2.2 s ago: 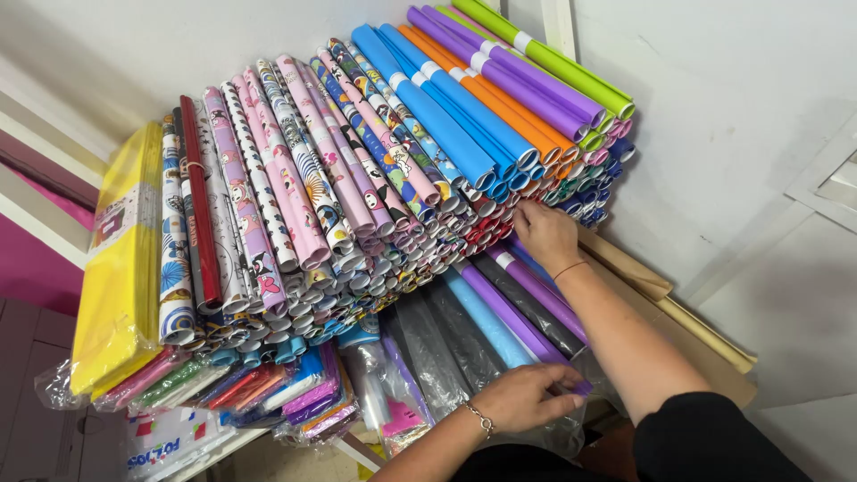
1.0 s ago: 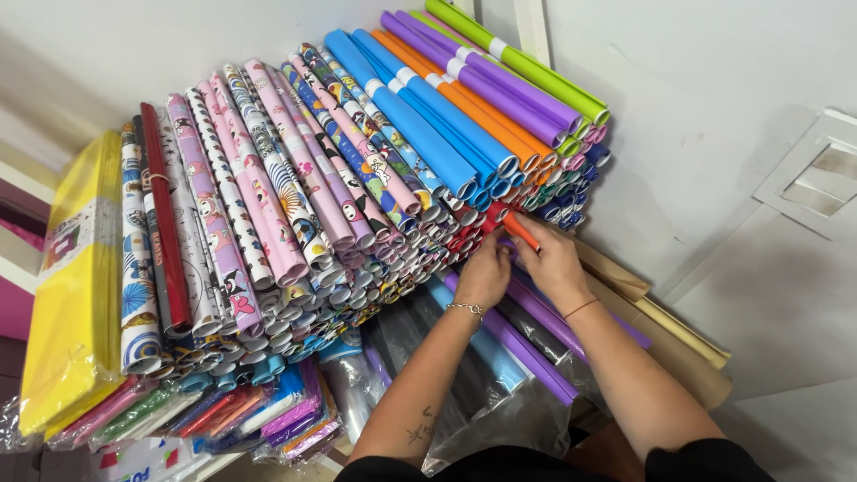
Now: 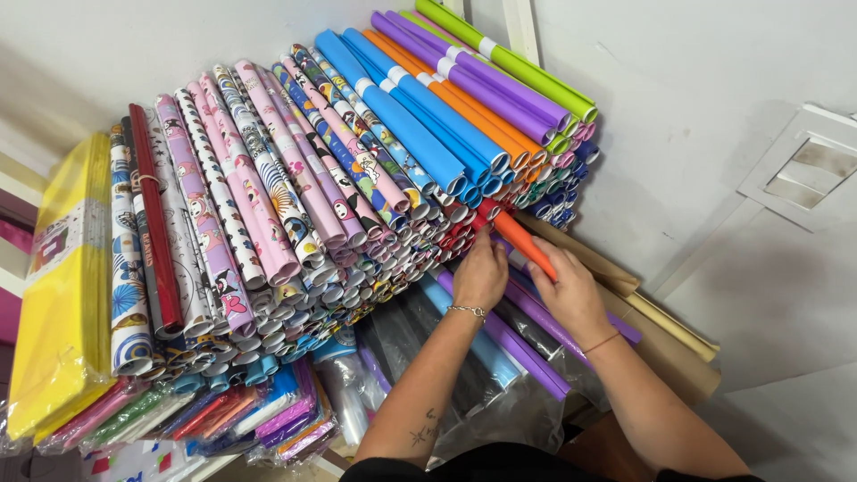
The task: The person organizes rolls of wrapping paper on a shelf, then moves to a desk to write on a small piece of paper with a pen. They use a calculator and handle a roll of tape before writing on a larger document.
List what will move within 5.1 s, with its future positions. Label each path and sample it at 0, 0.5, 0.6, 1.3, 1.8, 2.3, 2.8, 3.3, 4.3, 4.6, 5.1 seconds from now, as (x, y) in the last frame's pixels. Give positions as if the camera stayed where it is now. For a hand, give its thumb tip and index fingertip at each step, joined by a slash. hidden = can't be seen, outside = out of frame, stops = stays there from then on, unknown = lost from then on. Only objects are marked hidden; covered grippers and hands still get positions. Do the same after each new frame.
red-orange paper roll: (525, 244) (508, 224) (509, 225) hidden hidden hidden hidden hidden hidden hidden hidden
dark purple paper roll: (538, 315) (538, 315) (538, 315) (538, 315) (519, 298) (504, 286) (566, 308) (630, 234) (451, 95) stops
purple paper roll with white band: (620, 325) (620, 325) (620, 325) (620, 325) (620, 325) (620, 325) (620, 325) (620, 325) (620, 325) (548, 291) (542, 283)
purple paper roll with white band: (512, 341) (512, 341) (512, 341) (512, 341) (512, 341) (512, 341) (483, 330) (473, 344) (479, 322) (487, 333) (505, 323)
left hand: (501, 248)/(489, 228) (497, 247)/(488, 225) (498, 249)/(490, 225) (471, 267)/(467, 259) (461, 276)/(449, 268) (451, 304)/(450, 302) (526, 335)/(517, 341) (554, 388)/(544, 378) (525, 372)/(526, 341) (531, 369)/(535, 359) (544, 357)/(569, 346)
right hand: (529, 266)/(531, 238) (507, 246)/(533, 230) (503, 259)/(514, 249) (475, 247)/(483, 239) (466, 263)/(468, 251) (518, 341)/(531, 317) (639, 368)/(635, 341) (768, 374)/(769, 323) (561, 185)/(549, 191) (548, 336)/(550, 317) (577, 324)/(580, 300)

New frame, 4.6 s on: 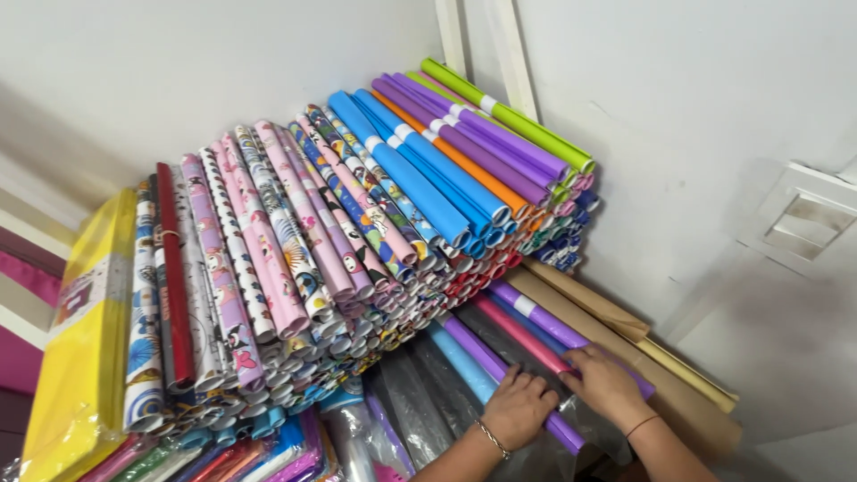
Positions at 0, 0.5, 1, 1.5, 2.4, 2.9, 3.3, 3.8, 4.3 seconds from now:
purple paper roll with white band: (560, 329) (553, 321) (652, 366) (523, 106) (481, 111) (492, 112) stops
purple paper roll with white band: (501, 372) (517, 361) (512, 388) (518, 397) (589, 402) (501, 359) (446, 146) (427, 137) (433, 143)
left hand: (546, 410)/(550, 400) (559, 397)/(583, 385) (570, 447)/(590, 424) (604, 474)/(631, 423) (636, 420)/(635, 364) (662, 395)/(690, 375) (500, 222)/(496, 194) (490, 267)/(459, 227) (474, 316)/(489, 290)
right hand: (562, 375)/(564, 355) (591, 362)/(592, 338) (770, 412)/(750, 369) (593, 172)/(588, 149) (525, 148)/(526, 131) (790, 403)/(755, 380) (529, 224)/(525, 198) (502, 157)/(497, 150) (518, 199)/(541, 163)

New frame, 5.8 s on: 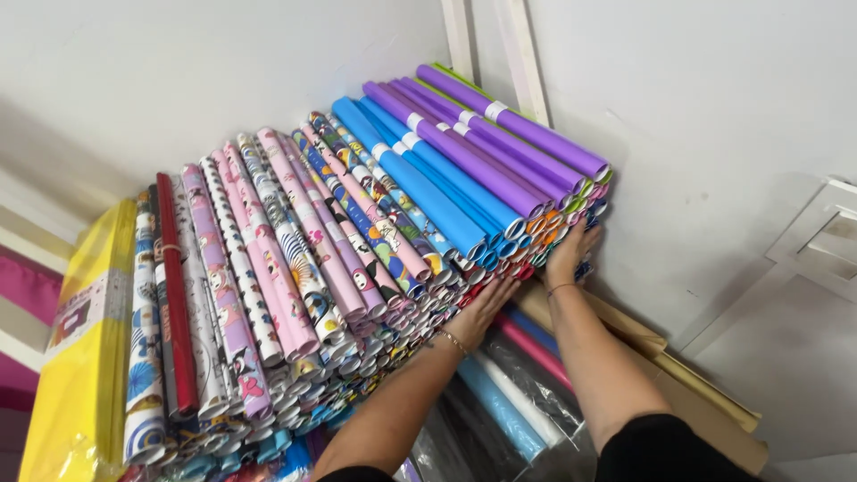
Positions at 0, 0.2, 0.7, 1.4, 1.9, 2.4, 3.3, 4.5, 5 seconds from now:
left hand: (492, 316)/(511, 289) (511, 355)/(522, 338) (350, 430)/(353, 397) (307, 453)/(314, 418) outside/(324, 475) outside (270, 467)/(286, 465) outside outside
right hand: (585, 219)/(600, 225) (582, 247)/(593, 238) (441, 330)/(467, 288) (300, 383)/(298, 338) (338, 470)/(361, 460) outside/(330, 474) (279, 465)/(297, 452) outside outside

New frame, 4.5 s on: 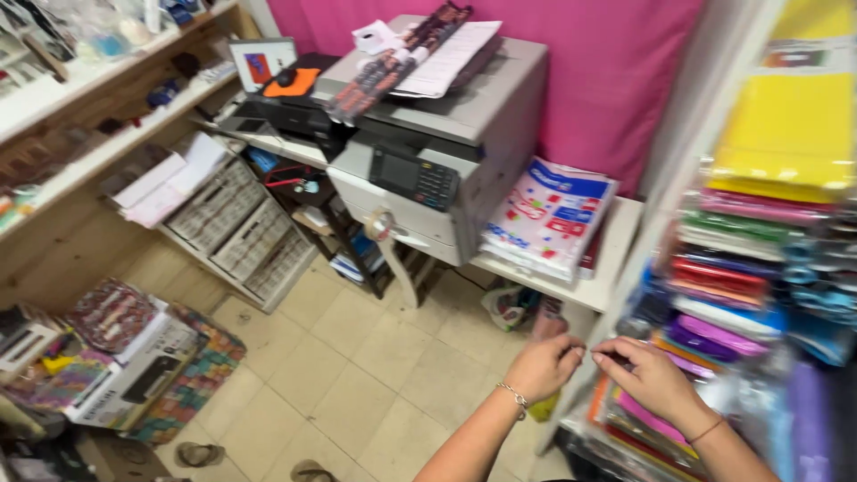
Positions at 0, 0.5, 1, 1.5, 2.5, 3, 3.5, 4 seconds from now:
black printed wrapping paper roll: (408, 60) (408, 60) (427, 91) (775, 203) outside outside stops
black printed wrapping paper roll: (395, 59) (395, 59) (395, 59) (395, 59) (395, 59) (395, 59) (395, 59) (408, 72)
left hand: (580, 352)/(582, 348) (353, 141)/(373, 154) (370, 146)/(383, 145) (604, 356)/(611, 349) outside (799, 338)/(811, 329) (455, 186)/(456, 177) (368, 118)/(358, 121)
right hand: (598, 360)/(593, 358) (448, 299)/(449, 295) (489, 312)/(494, 307) (645, 320)/(662, 280) outside outside (509, 247)/(499, 240) (419, 217)/(418, 215)

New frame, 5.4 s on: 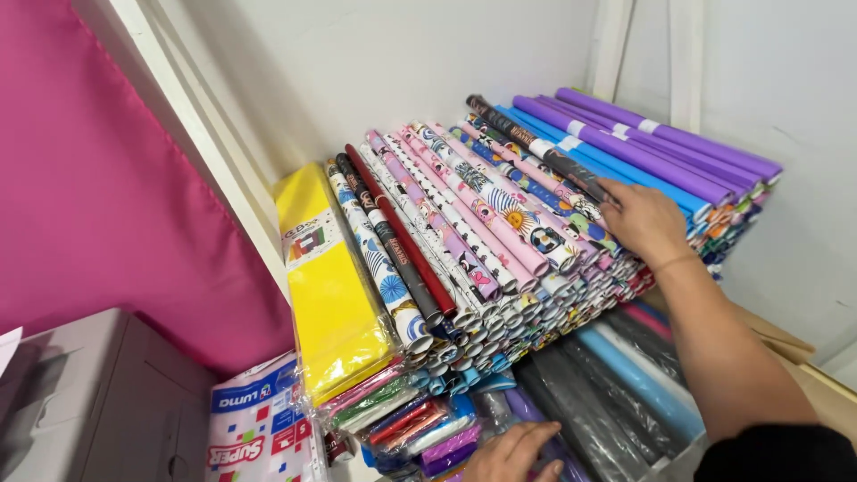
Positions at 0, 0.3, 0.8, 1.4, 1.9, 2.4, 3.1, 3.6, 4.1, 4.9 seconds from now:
black printed wrapping paper roll: (546, 151) (528, 153) hidden hidden hidden hidden (565, 162) stops
black printed wrapping paper roll: outside outside outside outside outside (392, 330) (540, 167) (534, 174) hidden hidden
blue and white sun-print roll: (491, 191) (491, 191) (491, 191) (491, 191) (491, 191) (491, 191) (491, 191) (534, 187) (561, 174) (565, 184)
pink cartoon-print roll: (471, 201) (471, 201) (471, 201) (471, 201) (471, 201) (471, 201) (471, 201) (495, 183) (518, 187) (523, 196)
left hand: (558, 462)/(554, 423) (550, 446)/(548, 420) outside/(443, 473) outside outside outside (578, 422)/(570, 391) (624, 240)/(560, 219) (623, 273)/(579, 209) (578, 288)/(528, 244)
right hand: (605, 206)/(599, 181) (585, 191)/(580, 183) (465, 399)/(458, 390) outside outside outside (591, 222)/(590, 202) (621, 208)/(612, 203) (597, 230)/(588, 206) (604, 225)/(602, 204)

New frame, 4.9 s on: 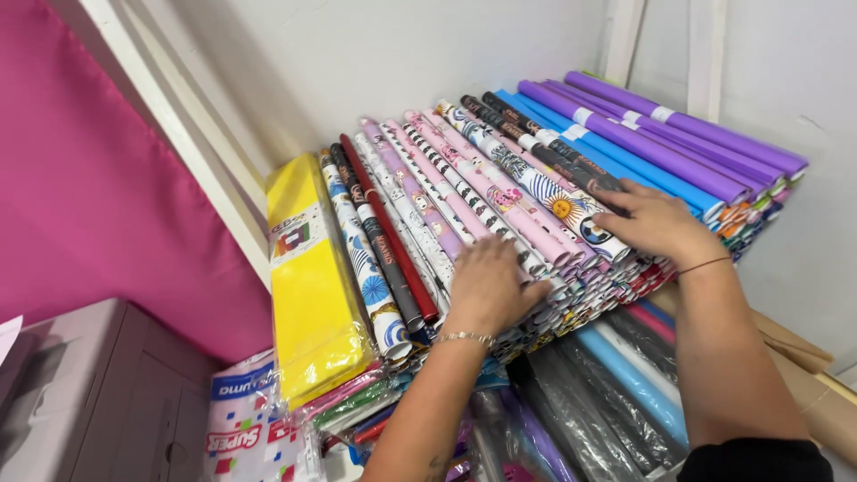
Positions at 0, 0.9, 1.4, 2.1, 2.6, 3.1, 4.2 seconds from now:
blue and white sun-print roll: (528, 177) (485, 173) stops
lilac cartoon-print roll: (418, 198) (438, 202) (520, 180) (493, 162) (535, 179) (524, 157) (529, 177)
black and white patterned roll: (469, 198) (477, 200) (444, 184) stops
left hand: (551, 286)/(502, 238) (533, 284)/(504, 249) (577, 298)/(520, 217) (568, 274)/(522, 225) (560, 269)/(528, 219) (566, 267)/(519, 217) (515, 413)/(508, 387)
right hand: (584, 218)/(586, 195) (533, 231)/(515, 221) (521, 218)/(530, 197) (552, 226)/(548, 206) (594, 201)/(579, 181) (544, 203)/(546, 188) (530, 290)/(561, 242)

